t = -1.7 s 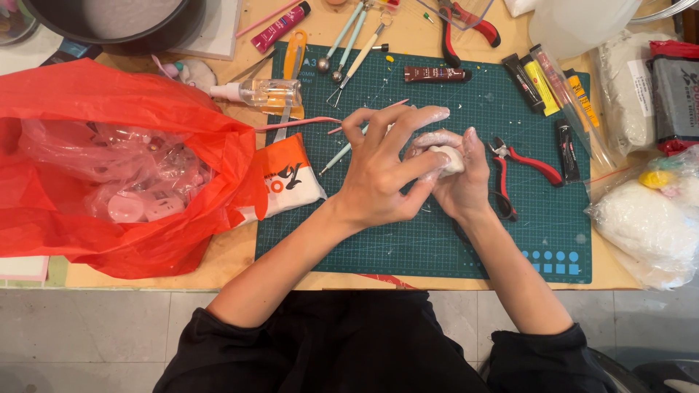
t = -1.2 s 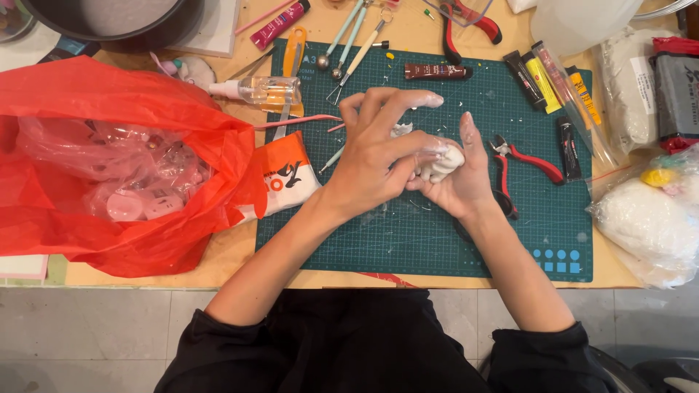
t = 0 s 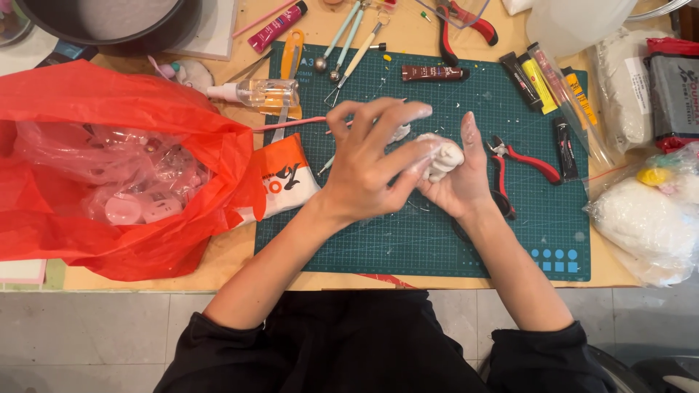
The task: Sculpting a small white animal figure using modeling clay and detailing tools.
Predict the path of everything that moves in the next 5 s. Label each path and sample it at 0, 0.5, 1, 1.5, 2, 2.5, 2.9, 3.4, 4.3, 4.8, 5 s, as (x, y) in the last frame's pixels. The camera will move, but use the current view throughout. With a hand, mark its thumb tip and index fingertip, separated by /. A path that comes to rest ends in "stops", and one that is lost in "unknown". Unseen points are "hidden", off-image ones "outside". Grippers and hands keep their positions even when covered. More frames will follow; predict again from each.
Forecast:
white clay animal figure: (442, 159) (444, 156) (441, 153) (442, 153) (442, 155) (440, 156) (438, 158) (440, 148) (475, 140) (486, 142) (483, 140)
left hand: (421, 163)/(437, 144) (427, 166)/(437, 153) (428, 157)/(432, 147) (426, 164)/(435, 148) (427, 156)/(435, 144) (427, 149)/(436, 139) (431, 153)/(432, 143) (436, 156)/(446, 137) (465, 132)/(487, 81) (494, 139)/(507, 92) (489, 136)/(505, 97)
right hand: (478, 116)/(418, 137) (480, 114)/(422, 139) (472, 114)/(420, 135) (468, 118)/(419, 135) (470, 115)/(420, 133) (469, 115)/(417, 131) (463, 115)/(408, 139) (469, 102)/(415, 126) (525, 91)/(450, 98) (535, 91)/(453, 100) (530, 92)/(455, 105)

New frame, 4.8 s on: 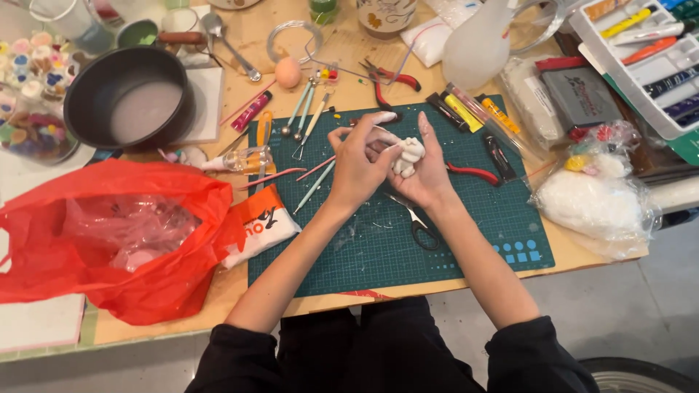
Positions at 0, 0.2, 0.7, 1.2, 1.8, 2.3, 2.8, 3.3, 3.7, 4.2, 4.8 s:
white clay animal figure: (407, 157) (405, 156) (404, 157) (403, 158) (405, 159) (398, 129) (418, 131) (417, 135) stops
left hand: (399, 149)/(393, 115) (396, 148)/(393, 118) (388, 147)/(392, 127) (393, 151)/(391, 134) (410, 157)/(409, 142) (402, 121)/(397, 107) (426, 131)/(421, 117) (412, 130)/(412, 118) (413, 131)/(410, 123) (413, 132)/(410, 124) (419, 136)/(418, 121)
right hand: (428, 114)/(376, 132) (426, 115)/(378, 135) (427, 115)/(382, 129) (442, 114)/(377, 133) (432, 115)/(385, 135) (419, 121)/(394, 118) (438, 132)/(434, 118) (430, 133)/(428, 119) (424, 132)/(422, 121) (418, 136)/(420, 120) (427, 135)/(426, 126)

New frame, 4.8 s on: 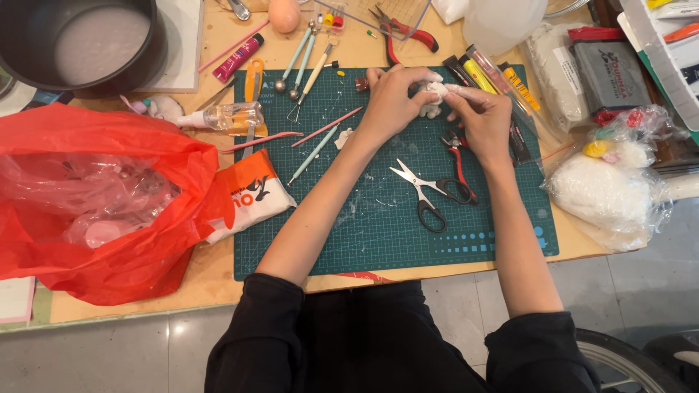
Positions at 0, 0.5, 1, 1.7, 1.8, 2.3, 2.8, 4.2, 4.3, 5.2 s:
left hand: (438, 97)/(439, 80) (438, 100)/(438, 75) (438, 97)/(438, 83) (442, 98)/(439, 84) (441, 98)/(439, 78) (411, 70)/(412, 69) (429, 80)/(421, 96) (425, 87)/(429, 87) (428, 90)/(433, 84) (430, 98)/(429, 81)
right hand: (448, 96)/(446, 87) (448, 97)/(446, 87) (447, 96)/(444, 90) (447, 92)/(442, 89) (457, 86)/(449, 81) (464, 86)/(452, 98) (458, 89)/(452, 105) (461, 85)/(448, 84) (455, 89)/(443, 88) (448, 93)/(440, 80)

